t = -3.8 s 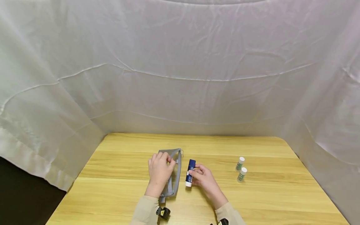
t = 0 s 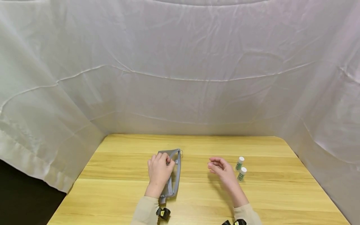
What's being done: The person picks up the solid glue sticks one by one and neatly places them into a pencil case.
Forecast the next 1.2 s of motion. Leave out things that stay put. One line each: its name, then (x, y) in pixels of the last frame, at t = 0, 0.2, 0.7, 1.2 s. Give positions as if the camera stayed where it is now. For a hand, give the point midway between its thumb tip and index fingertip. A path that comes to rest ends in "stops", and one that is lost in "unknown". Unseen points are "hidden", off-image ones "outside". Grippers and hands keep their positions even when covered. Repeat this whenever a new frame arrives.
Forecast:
right hand: (210, 162) (212, 162) (220, 160) (232, 158)

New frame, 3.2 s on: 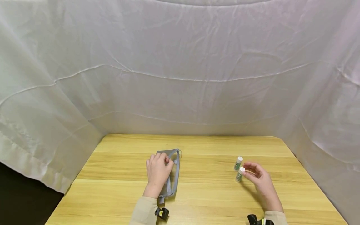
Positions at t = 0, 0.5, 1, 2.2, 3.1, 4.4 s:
green and white glue stick: (240, 174) (240, 174) (240, 174) (240, 174) (237, 174) (228, 175)
right hand: (245, 168) (244, 172) (243, 173) (242, 173) (239, 173) (230, 173)

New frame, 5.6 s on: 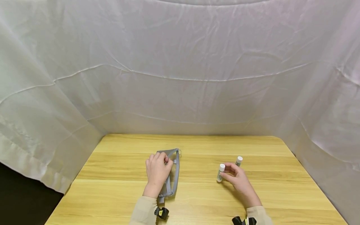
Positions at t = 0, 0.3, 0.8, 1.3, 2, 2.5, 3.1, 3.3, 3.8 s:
green and white glue stick: (220, 173) (219, 173) (215, 173) (212, 172) (205, 173) (201, 174) (194, 173) (193, 172) (187, 170)
right hand: (222, 170) (220, 170) (217, 169) (214, 168) (207, 169) (202, 170) (196, 169) (194, 167) (189, 165)

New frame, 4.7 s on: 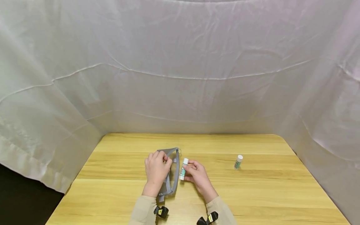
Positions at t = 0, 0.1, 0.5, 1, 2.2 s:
green and white glue stick: (184, 169) (184, 169) (180, 169) (169, 171) (169, 171)
right hand: (185, 165) (185, 165) (184, 165) (186, 164) (207, 153)

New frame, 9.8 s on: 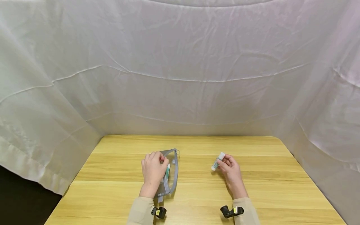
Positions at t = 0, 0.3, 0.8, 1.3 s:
green and white glue stick: (218, 162) (214, 162) (207, 163) (202, 165)
right hand: (220, 158) (217, 159) (210, 160) (205, 162)

